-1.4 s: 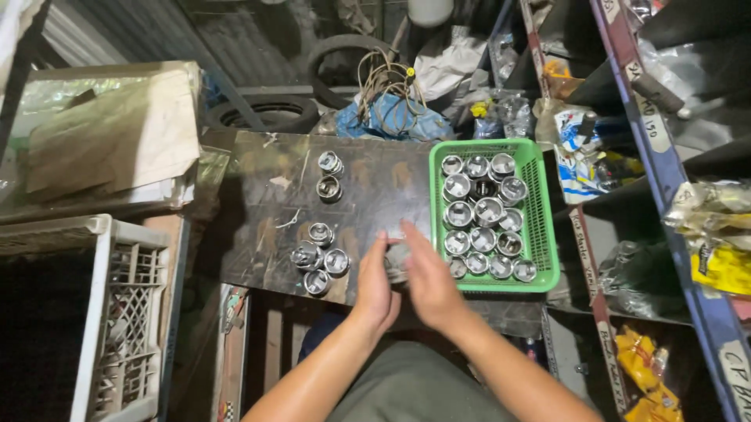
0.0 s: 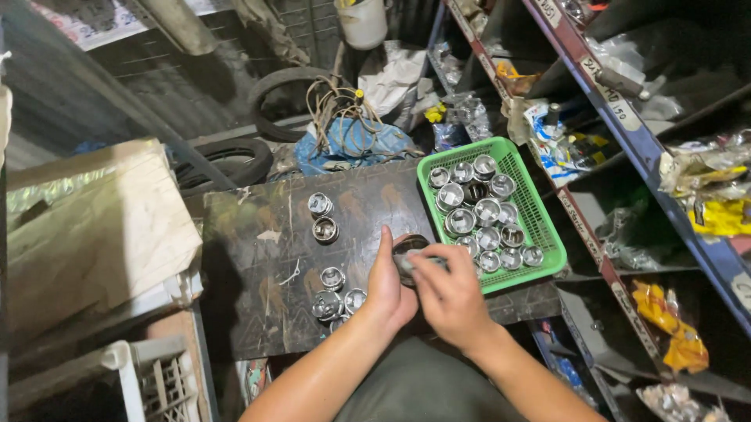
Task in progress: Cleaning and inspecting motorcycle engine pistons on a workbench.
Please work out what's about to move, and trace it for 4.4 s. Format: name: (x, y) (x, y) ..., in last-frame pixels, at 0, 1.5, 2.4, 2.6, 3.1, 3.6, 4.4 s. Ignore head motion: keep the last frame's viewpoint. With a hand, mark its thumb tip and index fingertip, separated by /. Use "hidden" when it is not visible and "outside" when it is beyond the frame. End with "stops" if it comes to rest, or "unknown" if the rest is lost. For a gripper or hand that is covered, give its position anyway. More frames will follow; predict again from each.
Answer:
grey metal piston: (410, 257) (383, 264) (398, 271) (398, 272) (406, 290) (406, 285) (398, 279)
small grey-green piece of sandpaper: (420, 266) hidden (419, 268) (426, 290) (440, 322) (429, 269) hidden
left hand: (383, 226)/(410, 234) (361, 234)/(389, 242) (376, 247)/(386, 248) (367, 261)/(385, 257) (365, 270)/(402, 274) (377, 254)/(411, 260) (379, 245)/(398, 254)
right hand: (415, 270)/(407, 255) (400, 260)/(391, 251) (422, 257)/(411, 250) (421, 297)/(398, 296) (440, 301)/(423, 290) (440, 273)/(427, 256) (414, 276)/(402, 266)

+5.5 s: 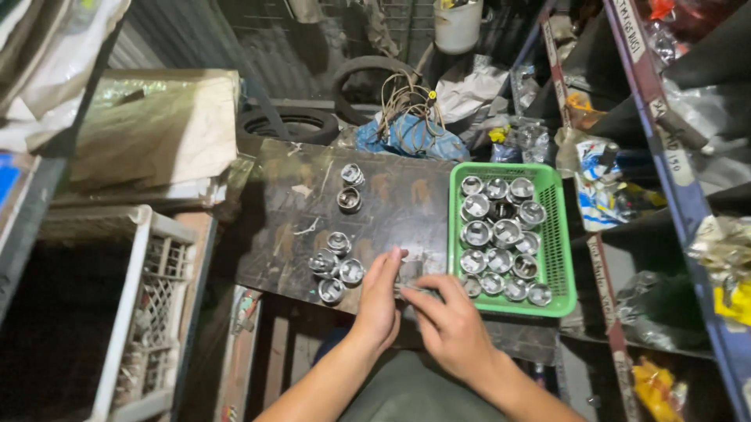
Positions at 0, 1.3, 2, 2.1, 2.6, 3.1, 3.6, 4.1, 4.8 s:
grey metal piston: (402, 290) (404, 250) (404, 282) (392, 278) (385, 256) (386, 230) (386, 236) (392, 259) (375, 236)
small grey-green piece of sandpaper: (420, 292) (419, 264) hidden hidden hidden hidden hidden hidden hidden
left hand: (392, 256)/(409, 256) (395, 218)/(416, 231) (380, 258)/(406, 257) (365, 254)/(395, 255) (359, 232)/(388, 234) (380, 199)/(399, 215) (381, 201)/(396, 218) (372, 232)/(386, 238) (353, 209)/(377, 218)
right hand: (418, 310)/(403, 291) (404, 273)/(400, 249) (423, 277)/(412, 260) (413, 289)/(398, 270) (399, 248)/(389, 232) (388, 217)/(384, 201) (390, 216)/(383, 210) (408, 247)/(396, 234) (380, 269)/(370, 255)

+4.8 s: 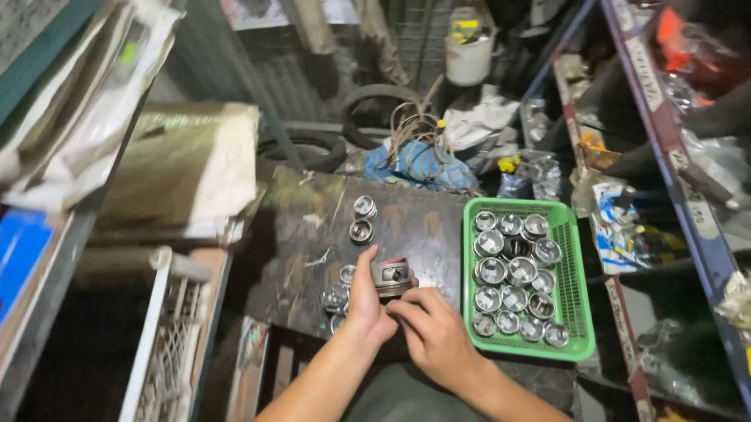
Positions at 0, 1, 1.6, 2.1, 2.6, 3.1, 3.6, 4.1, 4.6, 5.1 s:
grey metal piston: (392, 278) (415, 270) (440, 296) (434, 314) (413, 287) (412, 267) (423, 270) (419, 287) (425, 318) (418, 296)
small grey-green piece of sandpaper: hidden (438, 269) (454, 273) (446, 299) (448, 287) (449, 278) (463, 274) (454, 318) (443, 375) (434, 320)
left hand: (371, 250)/(395, 259) (416, 240)/(435, 257) (429, 258)/(440, 276) (426, 281)/(440, 289) (405, 259)/(424, 268) (418, 232)/(428, 247) (429, 236)/(441, 249) (406, 259)/(424, 267) (405, 293)/(423, 300) (411, 270)/(425, 277)
right hand: (401, 320)/(391, 306) (426, 266)/(434, 253) (461, 284)/(456, 265) (453, 302)/(444, 292) (427, 287)/(421, 272) (421, 261)/(440, 276) (432, 261)/(455, 273) (431, 316)/(425, 300) (444, 358)/(438, 340) (434, 312)/(430, 296)

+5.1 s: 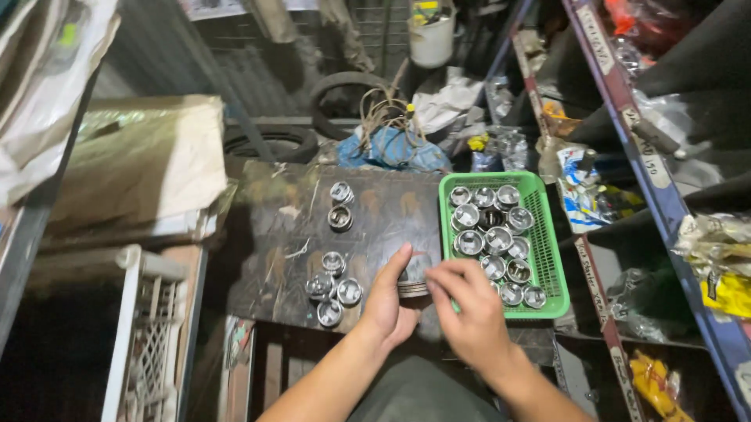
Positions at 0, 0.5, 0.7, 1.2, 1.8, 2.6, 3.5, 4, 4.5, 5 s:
grey metal piston: (414, 275) (415, 275) (410, 268) (416, 279) (433, 291) (421, 259) (414, 254) (433, 268) (416, 287) (395, 269)
small grey-green piece of sandpaper: (432, 295) (419, 248) hidden hidden hidden (446, 268) (453, 266) hidden hidden hidden
left hand: (404, 252)/(419, 257) (416, 245)/(425, 254) (405, 243)/(421, 252) (404, 250)/(424, 258) (419, 272)/(433, 268) (409, 239)/(417, 237) (426, 248)/(428, 238) (423, 240)/(443, 245) (397, 256)/(423, 261) (380, 234)/(411, 248)
right hand: (432, 287)/(427, 272) (423, 253)/(420, 245) (409, 288)/(411, 273) (429, 270)/(429, 254) (449, 286)/(442, 274) (437, 270)/(438, 254) (442, 265)/(439, 259) (448, 288)/(438, 281) (440, 293)/(431, 289) (412, 268)/(403, 261)

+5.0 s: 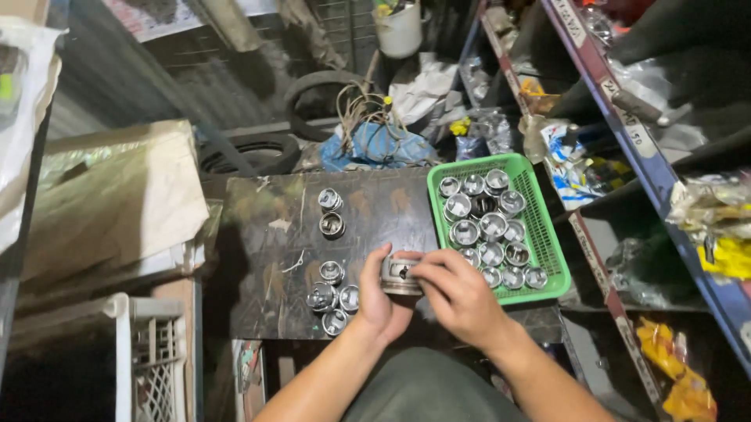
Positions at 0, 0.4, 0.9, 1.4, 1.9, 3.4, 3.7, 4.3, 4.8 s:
grey metal piston: (401, 275) (396, 261) (397, 266) (408, 269) (407, 278) (407, 245) (409, 247) (397, 271) (374, 248)
small grey-green piece of sandpaper: hidden (413, 267) hidden hidden hidden (416, 235) (416, 232) (436, 284) (397, 257)
left hand: (382, 242)/(415, 252) (379, 230)/(408, 243) (386, 241)/(398, 246) (392, 248)/(404, 247) (388, 257)/(401, 257) (389, 220)/(413, 224) (389, 226)/(408, 224) (373, 258)/(390, 252) (356, 232)/(369, 225)
right hand: (419, 276)/(410, 270) (408, 275)/(408, 256) (406, 267)/(399, 247) (432, 272)/(420, 255) (427, 268)/(413, 259) (420, 266)/(410, 244) (421, 256)/(417, 237) (436, 303)/(411, 279) (394, 276)/(373, 251)

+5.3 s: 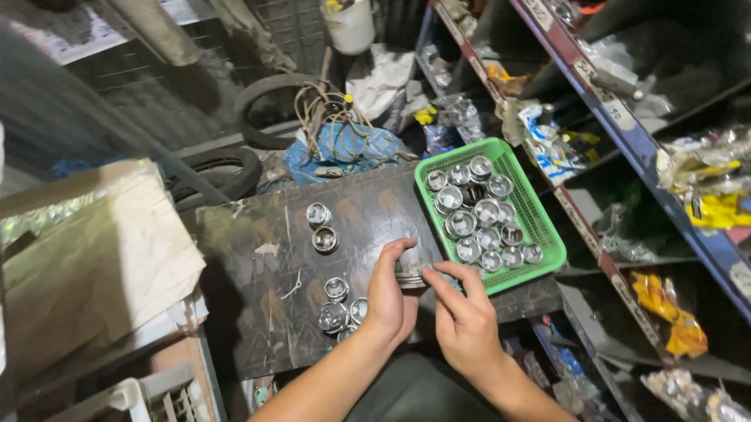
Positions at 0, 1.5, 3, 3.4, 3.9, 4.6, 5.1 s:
grey metal piston: (411, 268) (443, 300) (451, 263) (483, 284) (507, 281) (450, 283) (401, 275)
small grey-green piece of sandpaper: (444, 278) (457, 290) hidden hidden hidden hidden hidden
left hand: (395, 251)/(409, 244) (418, 294)/(428, 280) (425, 252)/(437, 252) (458, 277)/(468, 266) (480, 281)/(487, 272) (428, 268)/(436, 270) (370, 255)/(395, 257)
right hand: (439, 297)/(422, 272) (484, 309)/(462, 294) (461, 269)/(444, 257) (508, 285)/(487, 270) (527, 278)/(512, 265) (468, 274)/(455, 264) (424, 296)/(401, 289)

